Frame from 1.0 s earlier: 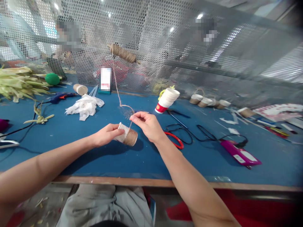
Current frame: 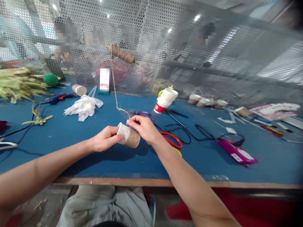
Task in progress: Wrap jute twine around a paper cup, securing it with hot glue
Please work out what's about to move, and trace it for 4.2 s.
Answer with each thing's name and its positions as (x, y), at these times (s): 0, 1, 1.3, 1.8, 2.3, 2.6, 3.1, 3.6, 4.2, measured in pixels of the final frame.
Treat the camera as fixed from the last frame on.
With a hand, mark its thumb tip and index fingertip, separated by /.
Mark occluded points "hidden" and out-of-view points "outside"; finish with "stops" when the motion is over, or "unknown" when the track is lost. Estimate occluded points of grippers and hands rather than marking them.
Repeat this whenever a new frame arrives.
twine-wrapped paper cup: (129, 136) (126, 130) (125, 127) (122, 126) (124, 131) (125, 135) (123, 129) (122, 128) (121, 127)
blue hot glue gun: (144, 115) (144, 115) (144, 115) (144, 115) (144, 115) (144, 115) (145, 116) (154, 108) (145, 122)
jute twine strand: (117, 107) (118, 106) (117, 106) (114, 107) (114, 109) (110, 111) (112, 108) stops
left hand: (125, 136)/(125, 142) (123, 130)/(124, 135) (123, 130)/(127, 127) (123, 130)/(125, 126) (125, 135)/(125, 132) (125, 138)/(125, 136) (124, 135)/(126, 131) (123, 133)/(125, 129) (122, 130)/(123, 128)
right hand: (127, 121)/(128, 125) (130, 116)/(127, 124) (128, 127)/(126, 121) (124, 132)/(124, 119) (125, 124)/(124, 124) (121, 125)/(122, 124) (149, 120)/(151, 121) (148, 116)/(149, 115) (141, 129)/(146, 135)

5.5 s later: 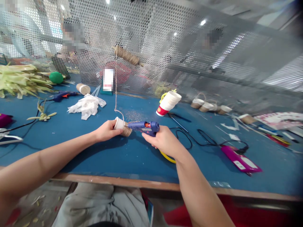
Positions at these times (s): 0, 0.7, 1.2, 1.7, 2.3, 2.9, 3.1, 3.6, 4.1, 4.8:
blue hot glue gun: (147, 127) (147, 125) (149, 125) (149, 125) (149, 124) (148, 127) (148, 126) (148, 123) (148, 127) (147, 121)
left hand: (124, 131)/(126, 127) (123, 133)/(124, 130) (123, 133)/(124, 130) (122, 133)/(124, 130) (123, 133)/(125, 128) (123, 132)/(127, 127) (123, 132)/(126, 127) (123, 135)/(123, 133) (123, 132)/(128, 126) (122, 135)/(123, 132)

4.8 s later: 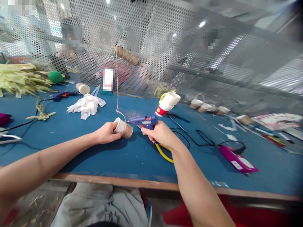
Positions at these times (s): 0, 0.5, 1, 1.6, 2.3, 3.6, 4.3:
twine-wrapped paper cup: (124, 129) (124, 129) (125, 131) (127, 133) stops
blue hot glue gun: (146, 121) (150, 114) (149, 115) (148, 118) stops
jute twine strand: (117, 108) (117, 108) (117, 108) (130, 107) stops
left hand: (122, 135)/(123, 132) (123, 135)/(124, 133) (123, 136)/(123, 135) (127, 137)/(127, 134) (125, 136)/(127, 138) (127, 135)/(128, 135) (127, 133)/(129, 134)
right hand: (142, 129)/(145, 134) (147, 115)/(148, 119) (131, 115)/(130, 118) (132, 120)/(135, 123) (130, 121)/(133, 125) stops

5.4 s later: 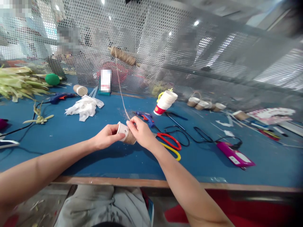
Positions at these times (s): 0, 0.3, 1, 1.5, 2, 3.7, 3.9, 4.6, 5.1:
twine-wrapped paper cup: (127, 134) (126, 134) (124, 134) (127, 139) (131, 147) hidden (122, 130) stops
blue hot glue gun: (146, 118) (146, 118) (146, 118) (146, 118) (146, 118) (149, 116) (150, 121) (147, 126) (148, 125)
jute twine strand: (125, 109) (125, 108) (120, 109) (125, 106) (126, 105) (121, 105) stops
left hand: (127, 135)/(128, 135) (127, 135)/(128, 134) (126, 134)/(125, 133) (128, 143)/(132, 139) (129, 150)/(133, 147) unknown
right hand: (128, 122)/(131, 127) (128, 121)/(131, 127) (126, 122)/(128, 126) (125, 101)/(122, 105) (128, 135)/(126, 140) (145, 127)/(144, 127) (144, 129)/(148, 133) (142, 133)/(148, 137) (142, 133)/(147, 136)

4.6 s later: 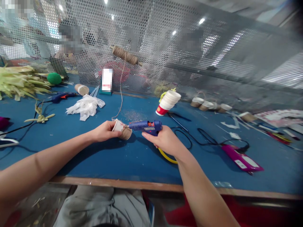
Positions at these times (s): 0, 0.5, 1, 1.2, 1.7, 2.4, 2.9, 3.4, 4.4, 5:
blue hot glue gun: (149, 127) (149, 126) (149, 127) (149, 127) (148, 129) (150, 127) (150, 127) (150, 127) (146, 120) (144, 115)
right hand: (143, 134)/(150, 138) (143, 134)/(148, 137) (143, 135)/(148, 139) (143, 136)/(148, 139) (144, 136)/(147, 140) (144, 135)/(149, 139) (144, 134)/(150, 138) (144, 134)/(149, 139) (142, 127)/(145, 128) (144, 115)/(148, 117)

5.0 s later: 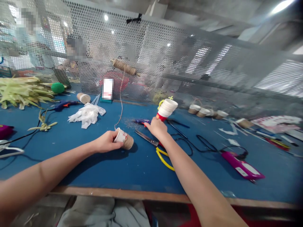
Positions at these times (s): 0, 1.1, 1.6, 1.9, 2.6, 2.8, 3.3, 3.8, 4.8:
twine-wrapped paper cup: (124, 139) (129, 144) (128, 143) (129, 142) (125, 138) (124, 139) (126, 142) (126, 143) (123, 138)
blue hot glue gun: (143, 122) (146, 125) (146, 125) (146, 125) (146, 125) (146, 125) (146, 125) (146, 125) (154, 120)
jute twine strand: (122, 112) (127, 114) (126, 114) (126, 114) (126, 114) (126, 114) (126, 113) (116, 113) (121, 114)
left hand: (123, 144)/(124, 144) (128, 149)/(128, 147) (128, 150)/(128, 147) (126, 150)/(127, 149) (129, 146)/(129, 142) (128, 144)/(126, 141) (128, 147)/(125, 147) (127, 148)/(123, 150) (125, 143)/(127, 141)
right hand: (144, 123)/(148, 125) (130, 129)/(134, 133) (129, 131)/(132, 135) (130, 130)/(131, 135) (129, 130)/(131, 133) (128, 132)/(129, 134) (124, 134)/(123, 133) (117, 131)/(114, 130) (147, 126)/(149, 127)

